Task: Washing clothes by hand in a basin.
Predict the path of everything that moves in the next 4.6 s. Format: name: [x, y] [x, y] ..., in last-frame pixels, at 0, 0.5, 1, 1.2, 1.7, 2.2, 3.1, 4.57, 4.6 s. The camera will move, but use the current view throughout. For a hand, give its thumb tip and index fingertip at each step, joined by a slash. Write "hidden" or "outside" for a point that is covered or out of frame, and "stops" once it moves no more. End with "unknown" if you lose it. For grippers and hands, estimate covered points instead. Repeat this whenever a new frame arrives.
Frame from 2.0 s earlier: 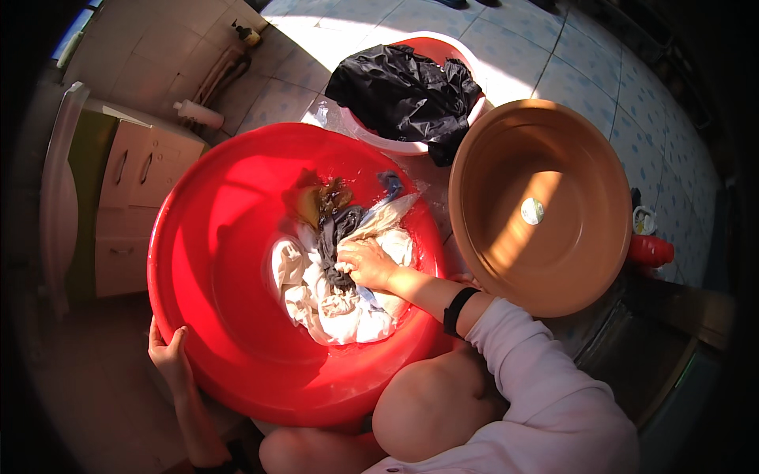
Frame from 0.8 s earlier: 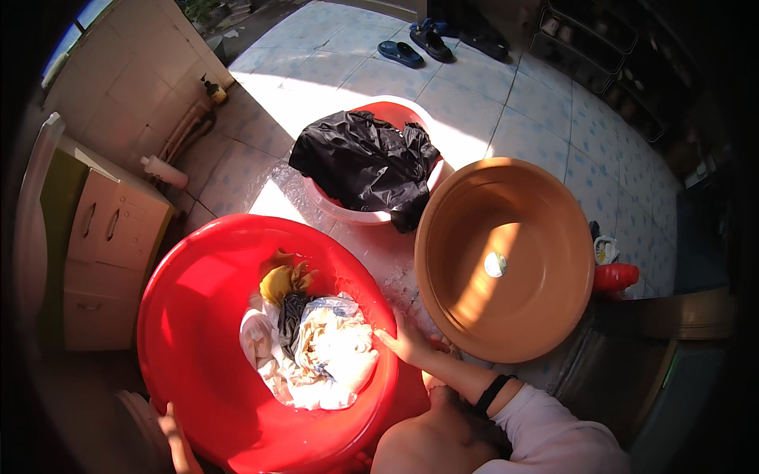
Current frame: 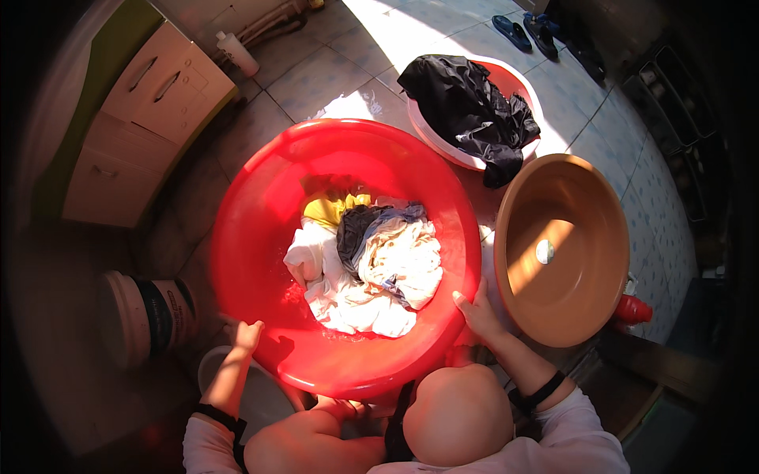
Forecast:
large red plastic basin: [346, 257] [379, 253] stops
orange plastic basin: [560, 250] [571, 252] [591, 199] [614, 177] stops
bundle of wet clothes: [364, 263] [388, 254] [381, 246] [363, 253] [423, 272] [375, 264] [343, 263] [375, 268] [376, 268]
left hand: [256, 330]/[234, 309] [366, 306]/[391, 274] [379, 224]/[357, 205] [353, 260]/[334, 253] [378, 302]/[376, 284] [374, 270]/[375, 243] [357, 316]/[356, 306] [379, 310]/[380, 302] [378, 310]/[379, 303]
right hand: [458, 285]/[476, 262] [571, 343]/[580, 349] [570, 266]/[567, 260] [547, 280]/[549, 265] [551, 325]/[550, 315] [613, 310]/[619, 325] [624, 328]/[626, 324] [694, 334]/[694, 339] [699, 331]/[699, 336]

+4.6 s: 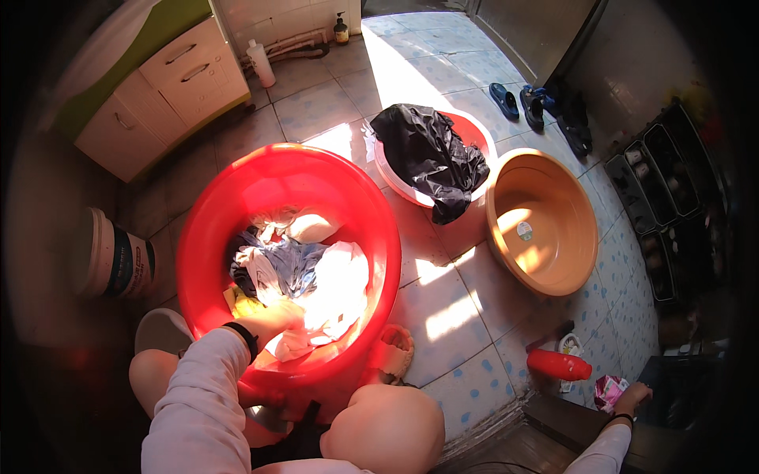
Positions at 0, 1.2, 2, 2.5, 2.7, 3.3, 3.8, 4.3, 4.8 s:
bundle of wet clothes: [299, 278] [284, 284] stops
pink and white washing powder bag: [610, 392] [169, 227] [291, 217] [318, 179] [363, 175] [426, 199] [452, 194] [404, 231] [423, 177]
left hand: [292, 317]/[295, 312] [173, 284]/[207, 240] [349, 380]/[353, 350] [331, 363]/[339, 347] stops
right hand: [639, 383]/[640, 388] [202, 320]/[283, 172] [349, 234]/[300, 161] [378, 215]/[364, 128] [417, 220]/[440, 136] [467, 241]/[493, 184] [482, 254]/[514, 210] [443, 265]/[465, 219] [442, 250]/[467, 204]

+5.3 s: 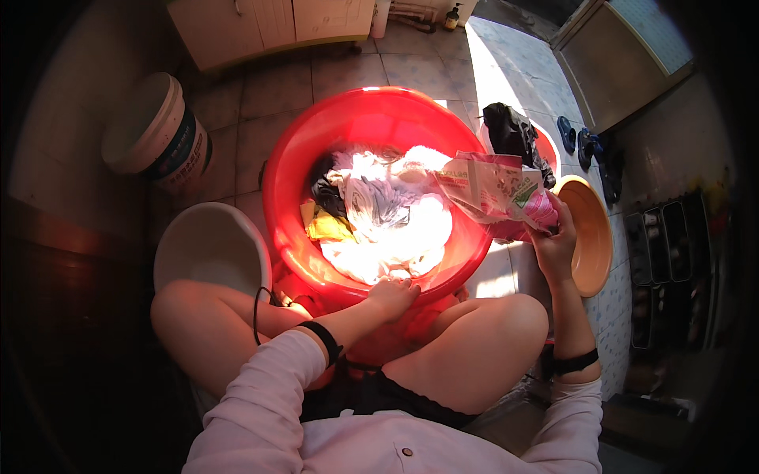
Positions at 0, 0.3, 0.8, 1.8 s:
pink and white washing powder bag: [500, 193] [514, 191] [544, 193] [462, 183]
left hand: [405, 298]/[412, 287] [406, 300]/[413, 289] [402, 301]/[411, 290] [434, 219]/[437, 201]
right hand: [525, 219]/[542, 189] [541, 218]/[559, 192] [557, 230]/[572, 208] [531, 223]/[545, 176]

